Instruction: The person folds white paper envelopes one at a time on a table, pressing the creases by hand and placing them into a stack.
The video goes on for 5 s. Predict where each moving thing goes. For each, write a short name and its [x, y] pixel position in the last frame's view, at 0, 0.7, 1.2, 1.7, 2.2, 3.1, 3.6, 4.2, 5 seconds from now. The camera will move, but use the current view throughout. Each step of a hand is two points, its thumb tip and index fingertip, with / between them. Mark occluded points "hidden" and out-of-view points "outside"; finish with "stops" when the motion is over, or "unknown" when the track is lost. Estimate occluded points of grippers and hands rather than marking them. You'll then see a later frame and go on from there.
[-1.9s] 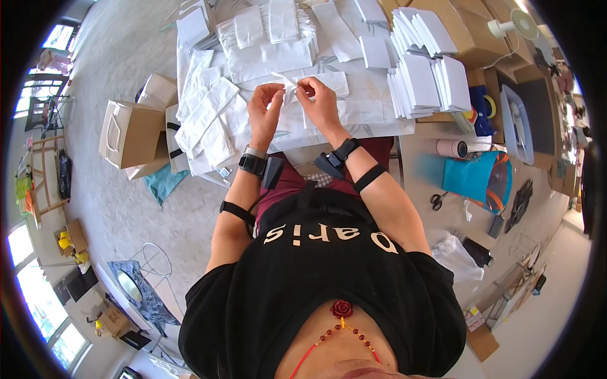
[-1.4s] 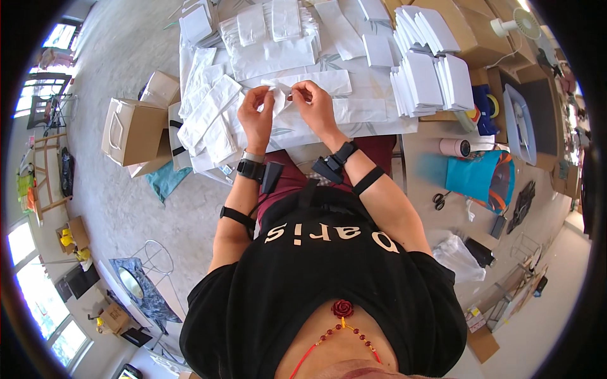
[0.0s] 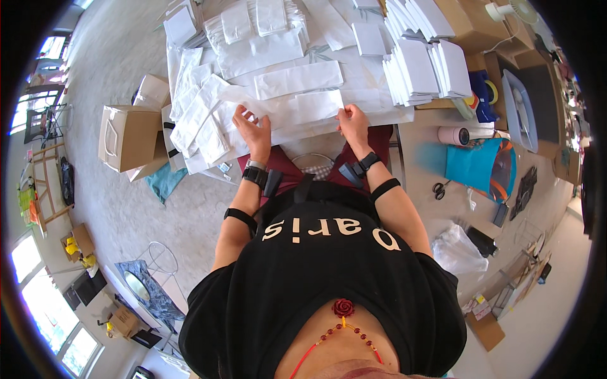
long white paper strip: [289, 110] [289, 108] [288, 105] [288, 105] [288, 105] [288, 105] [288, 105] [288, 105] [246, 100]
long white paper strip: [362, 99] [362, 99] [362, 99] [356, 100] [355, 96] [329, 103] [332, 103] [322, 103] [285, 107]
left hand: [266, 119]/[243, 105] [263, 115]/[242, 102] [259, 111]/[243, 100] [332, 108]/[333, 97] [337, 112]/[336, 95] [308, 99]/[305, 105] [308, 102]/[301, 107] [298, 105]/[286, 100] [232, 79]/[228, 79]
right hand: [340, 109]/[340, 113] [338, 110]/[341, 115] [350, 108]/[357, 108] [375, 104]/[383, 103] [370, 97]/[374, 95] [339, 106]/[342, 101] [340, 104]/[339, 94] [338, 114]/[335, 93] [338, 115]/[341, 89]

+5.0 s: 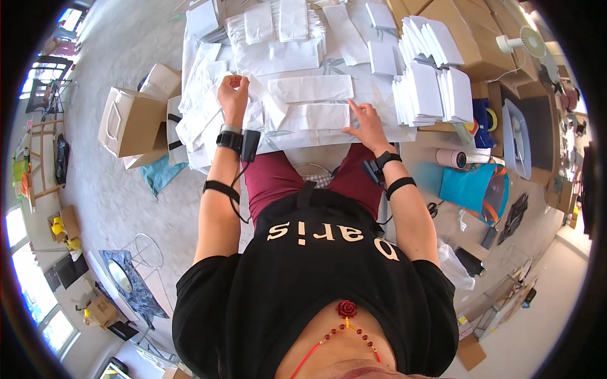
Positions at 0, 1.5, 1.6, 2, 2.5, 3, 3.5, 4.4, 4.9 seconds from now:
long white paper strip: [267, 100] [347, 107] [348, 110] [349, 112] [348, 115] [348, 116] [377, 114] stops
left hand: [246, 79]/[242, 79] [291, 128]/[288, 118] [292, 128]/[290, 118] [292, 127]/[291, 117] [292, 127]/[291, 117] [292, 127]/[291, 117] [292, 127]/[290, 117] [295, 115]/[291, 112] [302, 114]/[301, 110]
right hand: [344, 128]/[350, 103] [383, 99]/[381, 98] [384, 104]/[382, 103] [384, 112]/[383, 111] [383, 121]/[385, 116] [383, 122]/[390, 115] [317, 114]/[317, 109] [309, 125]/[306, 107] [308, 125]/[307, 106]

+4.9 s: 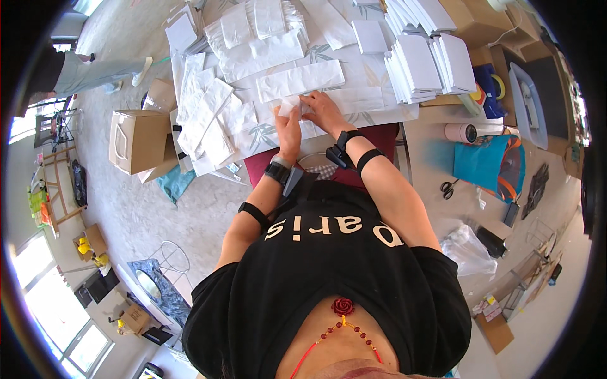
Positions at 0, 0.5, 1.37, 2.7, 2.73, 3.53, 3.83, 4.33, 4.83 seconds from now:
long white paper strip: [290, 105] [316, 98] [325, 104] [312, 111] stops
long white paper strip: [301, 80] [301, 80] [301, 80] [294, 79] [294, 78] [304, 65] [296, 74] [281, 86] [290, 93]
left hand: [295, 107]/[294, 103] [313, 100]/[310, 100] [313, 119]/[309, 100] [324, 80]/[321, 79] [324, 80]/[321, 78] [306, 69]/[305, 69] [292, 79]/[293, 75] [274, 90]/[276, 88] [286, 92]/[285, 88]
right hand: [304, 117]/[300, 98] [334, 92]/[334, 92] [338, 100]/[342, 92] [325, 110]/[324, 107] [325, 110]/[324, 107] [326, 108]/[324, 104] [305, 79]/[306, 73] [285, 91]/[286, 83] [292, 90]/[293, 86]

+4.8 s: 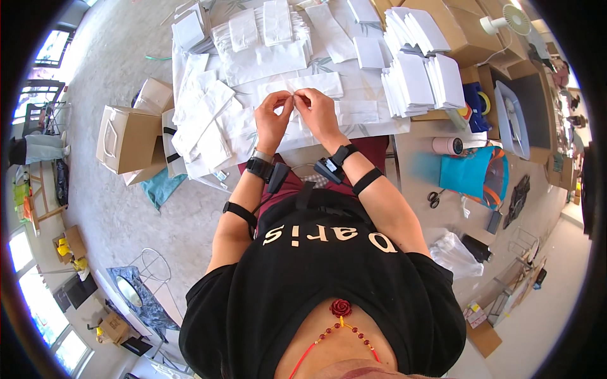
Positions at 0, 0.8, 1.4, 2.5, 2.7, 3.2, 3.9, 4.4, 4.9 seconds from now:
long white paper strip: [292, 100] [307, 101] [301, 103] [300, 112] [301, 112] [301, 116] [303, 114] [304, 114] [299, 116]
left hand: [290, 99]/[289, 95] [300, 102]/[292, 92] [286, 96]/[283, 96] [268, 111]/[263, 109] [265, 108]/[260, 108] [261, 119]/[255, 118] [261, 118]/[255, 118] [262, 119]/[257, 119] [254, 117]/[248, 118]
right hand: [297, 97]/[297, 94] [316, 103]/[314, 102] [314, 102]/[313, 102] [331, 111]/[332, 112] [334, 112]/[333, 113] [337, 118]/[340, 115] [339, 117]/[344, 113] [338, 115]/[343, 107] [316, 122]/[313, 113]

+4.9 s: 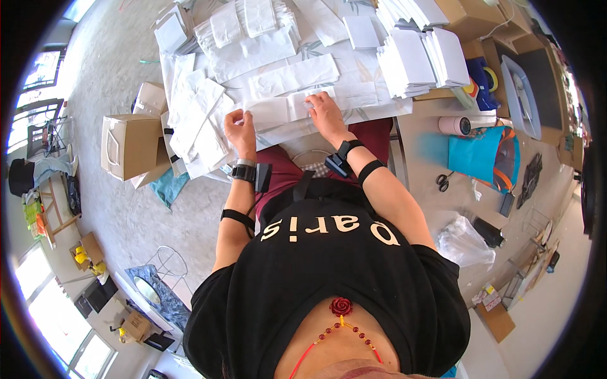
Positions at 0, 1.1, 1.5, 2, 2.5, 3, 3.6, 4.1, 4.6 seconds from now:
long white paper strip: [355, 96] [355, 96] [350, 97] [350, 98] [344, 97] [346, 97] [318, 101] stops
long white paper strip: [285, 109] [272, 116] stops
left hand: [247, 111]/[242, 112] [332, 105]/[330, 91] unknown
right hand: [312, 110]/[308, 100] [368, 97]/[374, 92] [368, 99]/[374, 96] [370, 95]/[374, 91] [365, 91]/[368, 89] [369, 88]/[376, 82] [321, 97]/[326, 76] [344, 96]/[346, 88] [339, 94]/[339, 88]

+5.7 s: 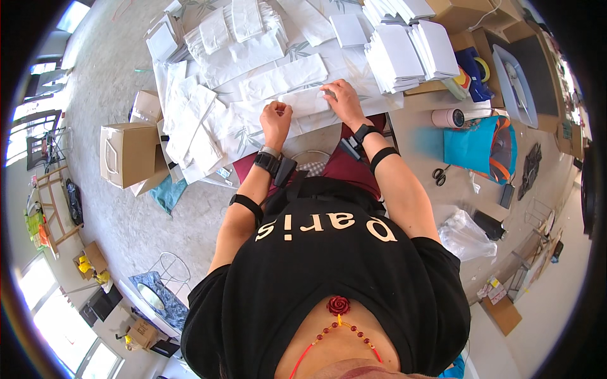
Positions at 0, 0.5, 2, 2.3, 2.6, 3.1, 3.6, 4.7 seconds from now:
long white paper strip: [249, 115] [249, 115] [264, 115] [273, 115] [211, 122] [212, 125] [273, 102] [313, 99]
left hand: [288, 107]/[284, 108] [286, 109]/[283, 108] [230, 112]/[225, 113] [237, 111]/[232, 103] [266, 101]/[245, 90] [275, 123]/[238, 109] [270, 123]/[254, 112] [272, 123]/[268, 114]
right hand: [325, 96]/[323, 89] [325, 102]/[321, 89] [310, 99]/[310, 88] [265, 99]/[269, 97] [256, 89]/[265, 95] [278, 82]/[285, 82] [341, 68]/[339, 66] [360, 81]/[362, 75]

